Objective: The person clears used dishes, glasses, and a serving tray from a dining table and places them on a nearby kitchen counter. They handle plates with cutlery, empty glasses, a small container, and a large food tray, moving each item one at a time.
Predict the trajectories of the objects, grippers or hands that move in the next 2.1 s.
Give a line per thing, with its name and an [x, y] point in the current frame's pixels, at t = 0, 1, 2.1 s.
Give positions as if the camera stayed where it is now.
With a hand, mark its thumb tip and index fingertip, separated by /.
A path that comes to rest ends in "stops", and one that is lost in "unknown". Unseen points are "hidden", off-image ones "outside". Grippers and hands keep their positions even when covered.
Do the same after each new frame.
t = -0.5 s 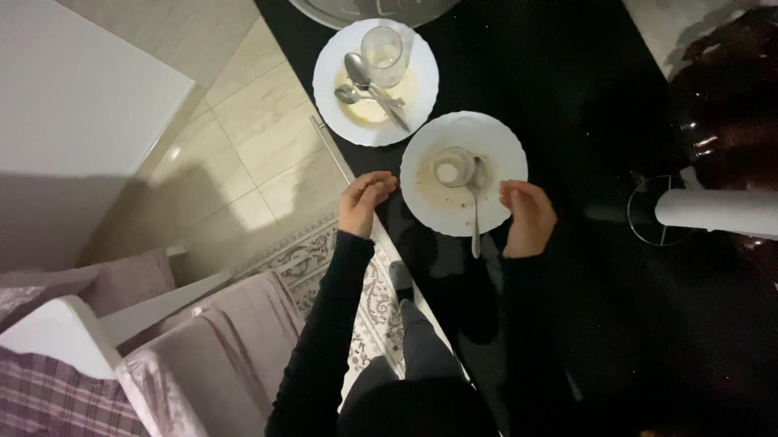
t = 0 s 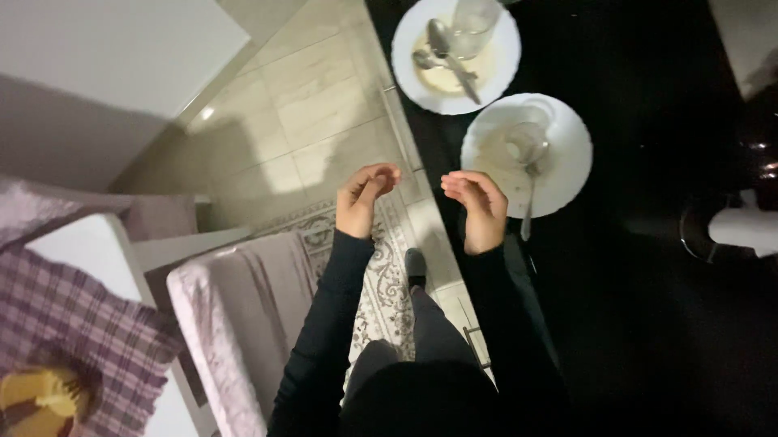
left hand: [384, 176]/[396, 169] [236, 373]/[247, 353] outside
right hand: [459, 180]/[454, 175] [291, 322]/[284, 321] outside

